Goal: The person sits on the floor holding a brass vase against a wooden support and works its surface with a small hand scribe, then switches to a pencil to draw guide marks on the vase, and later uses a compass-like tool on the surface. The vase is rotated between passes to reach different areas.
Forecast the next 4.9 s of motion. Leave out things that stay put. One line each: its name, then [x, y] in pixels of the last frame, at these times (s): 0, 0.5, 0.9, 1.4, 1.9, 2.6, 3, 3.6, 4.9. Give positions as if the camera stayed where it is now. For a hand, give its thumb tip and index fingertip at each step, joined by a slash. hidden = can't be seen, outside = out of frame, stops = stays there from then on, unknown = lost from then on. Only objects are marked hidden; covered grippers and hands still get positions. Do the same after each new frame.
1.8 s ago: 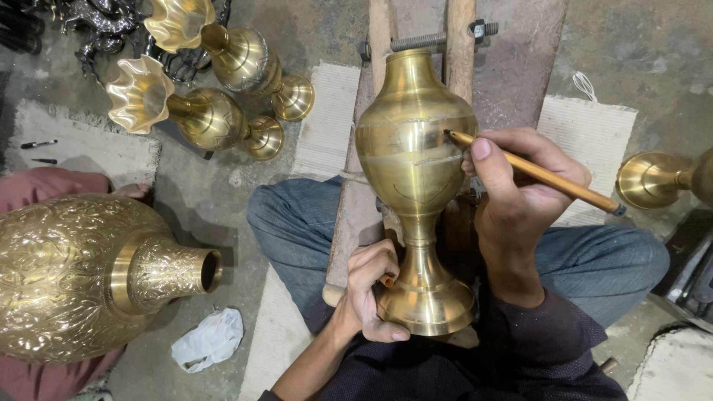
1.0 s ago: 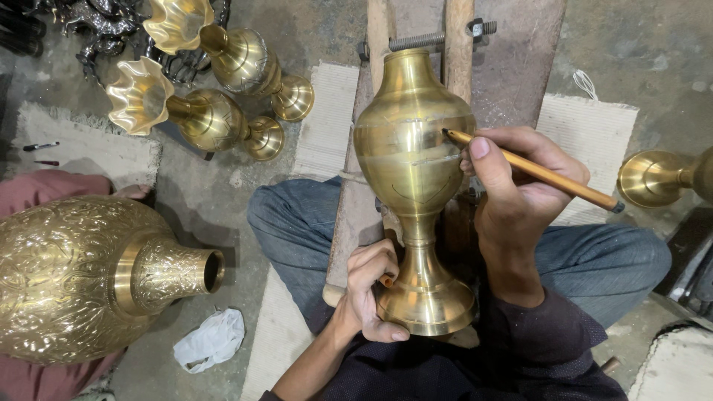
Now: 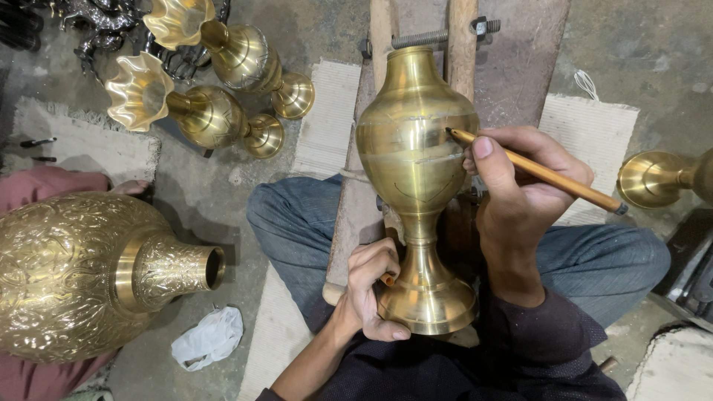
orange marker pen: [537, 170] [538, 175] [536, 183] [528, 198] [515, 207] [555, 202] [549, 204] [543, 196] [539, 201]
right hand: [485, 140]/[484, 137] [486, 146]/[484, 147] [485, 157]/[483, 158] [469, 168]/[474, 169] [456, 173]/[463, 175] [519, 176]/[516, 177] [525, 179]/[523, 173] [521, 167]/[520, 158] [511, 172]/[510, 166]

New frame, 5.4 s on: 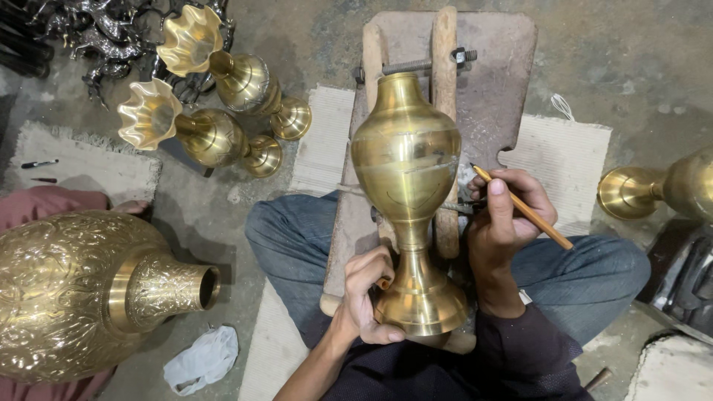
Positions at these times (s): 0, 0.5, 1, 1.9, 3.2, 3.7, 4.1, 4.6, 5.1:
orange marker pen: [521, 207] [520, 206] [525, 208] [488, 209] [483, 205] [491, 201] [493, 194] [500, 190] [506, 193]
right hand: [496, 182]/[494, 176] [495, 181]/[493, 175] [501, 183]/[498, 174] [438, 185]/[446, 178] [432, 181]/[441, 174] [442, 175]/[450, 170] [448, 167]/[455, 159] [458, 162]/[459, 156] [466, 166]/[467, 162]

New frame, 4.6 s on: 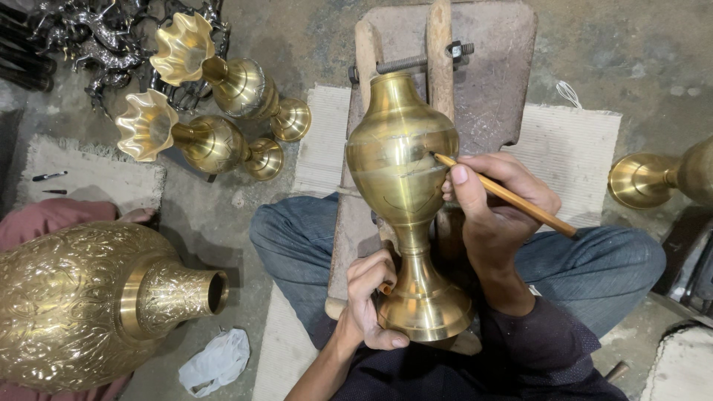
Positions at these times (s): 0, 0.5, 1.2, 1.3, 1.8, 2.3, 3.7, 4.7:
orange marker pen: [505, 194] [511, 196] [517, 211] [517, 213] [511, 223] [498, 224] [575, 217] [548, 185]
left hand: [402, 337]/[386, 288] [401, 337]/[387, 289] [401, 339]/[387, 289] [401, 338]/[387, 289] [401, 339]/[387, 288] [402, 340]/[387, 288] [385, 350]/[369, 290] [396, 347]/[374, 283]
right hand: [460, 165]/[461, 159] [469, 169]/[470, 165] [474, 183]/[471, 183] [473, 185]/[470, 187] [467, 194]/[466, 194] [450, 196]/[454, 189] [557, 190]/[554, 187] [472, 210]/[537, 116]

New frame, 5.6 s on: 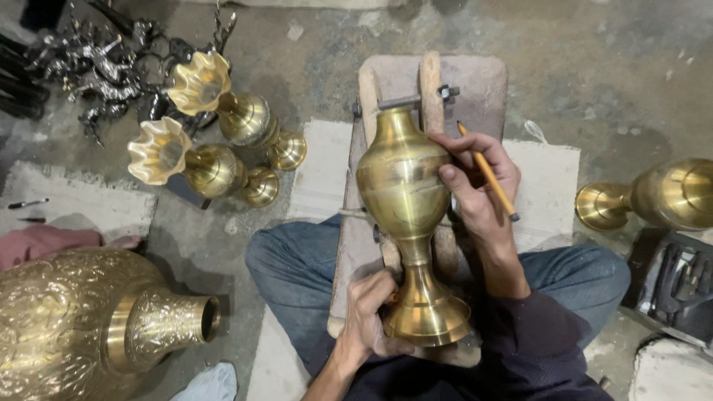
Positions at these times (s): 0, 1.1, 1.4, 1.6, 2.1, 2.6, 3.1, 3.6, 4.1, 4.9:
plain brass vase: [409, 217] [407, 219] [408, 222] [405, 220] [400, 220] [404, 220] [407, 223] [411, 224] [414, 233] [414, 233]
orange marker pen: [488, 173] [474, 187] [476, 190] [448, 190] [455, 198] [447, 190] [469, 197] [490, 196] [538, 324] [536, 354]
small orange pen cap: hidden hidden hidden hidden hidden hidden hidden [396, 298] [413, 302] [470, 348]
left hand: [418, 352]/[384, 300] [426, 345]/[389, 298] [427, 344]/[388, 297] [428, 346]/[392, 298] [422, 346]/[387, 299] [425, 347]/[391, 303] [428, 346]/[391, 301] [426, 348]/[392, 300] [415, 314]/[411, 303] [455, 357]/[466, 341]
right hand: [441, 166]/[455, 138] [432, 199]/[456, 144] [420, 195]/[455, 144] [389, 216]/[446, 156] [404, 225]/[453, 153] [387, 208]/[446, 153] [426, 218]/[457, 161] [434, 207]/[464, 173] [543, 304]/[495, 293] [483, 331]/[481, 343]

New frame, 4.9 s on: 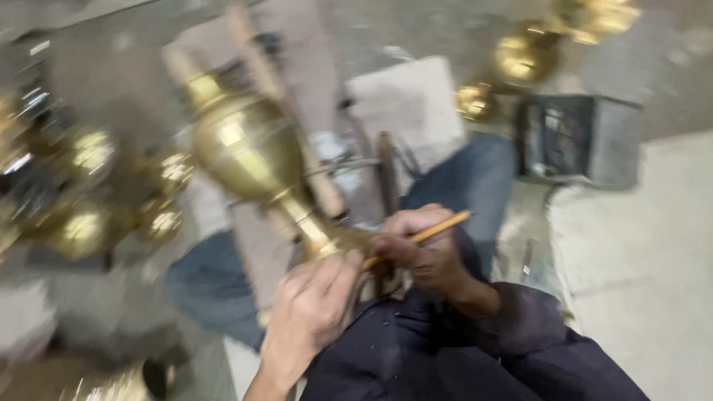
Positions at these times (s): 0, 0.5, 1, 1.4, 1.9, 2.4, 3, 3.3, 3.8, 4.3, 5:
plain brass vase: [271, 176] [271, 176] [271, 176] [271, 176] [261, 174] [252, 174] [239, 177] [246, 180] [268, 186] [263, 184] [272, 177]
orange marker pen: [421, 236] [565, 151] [545, 167] [545, 167] [545, 167] [545, 167] [545, 167] [545, 167] [545, 167] hidden hidden
black metal divider compass: [407, 159] [407, 159] [407, 159] [407, 159] [392, 156] [385, 156] [411, 150] [326, 194] [294, 215] [284, 217] [273, 224]
left hand: [362, 277]/[363, 257] [282, 268]/[262, 253] [273, 265]/[262, 259] [277, 233]/[268, 236] [308, 204]/[232, 186] [318, 205]/[204, 176] [314, 177]/[182, 133] [314, 178]/[197, 131] [316, 167]/[216, 141] [316, 166]/[221, 144] [322, 159]/[229, 134]
right hand: [378, 241]/[386, 254] [534, 142]/[562, 158] [535, 190]/[537, 188] [514, 233]/[514, 232] [386, 170]/[401, 146] [384, 156]/[391, 137] [428, 154]/[444, 126] [369, 195]/[379, 166] [343, 206]/[342, 175] [341, 205]/[341, 173] [344, 205]/[338, 180]

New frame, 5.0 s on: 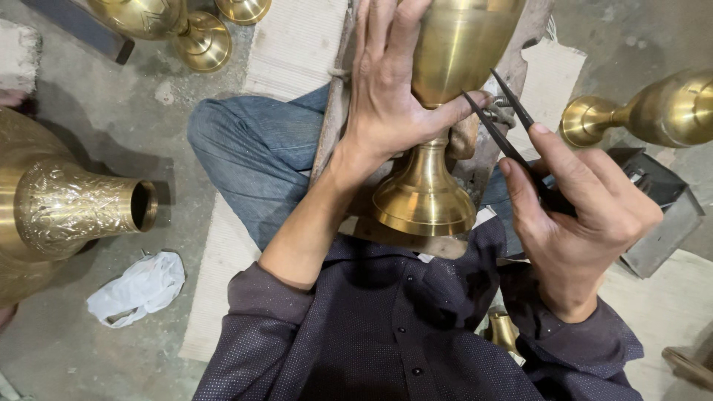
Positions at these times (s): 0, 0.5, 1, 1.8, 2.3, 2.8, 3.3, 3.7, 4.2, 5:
plain brass vase: [448, 80] [452, 73] [454, 70] [453, 61] [455, 58] [454, 61] [434, 73] [428, 73] [428, 75] [436, 66]
black metal divider compass: [519, 143] [523, 122] [524, 112] [549, 90] [551, 89] [547, 88] [485, 83] [466, 75] [465, 77] [516, 77]
left hand: [480, 92]/outside [487, 93]/outside [483, 92]/outside [491, 69]/outside [499, 66]/outside [493, 69]/outside [468, 125]/[360, 8] [464, 129]/[358, 18] [458, 132]/[360, 19] [445, 130]/[362, 10]
right hand: [506, 158]/[539, 129] [521, 158]/[538, 112] [532, 144]/[538, 90] [544, 126]/[575, 64] [545, 126]/[572, 60] [539, 116]/[566, 57] [544, 156]/[484, 83] [529, 140]/[472, 75] [511, 146]/[472, 72] [543, 109]/[530, 65]

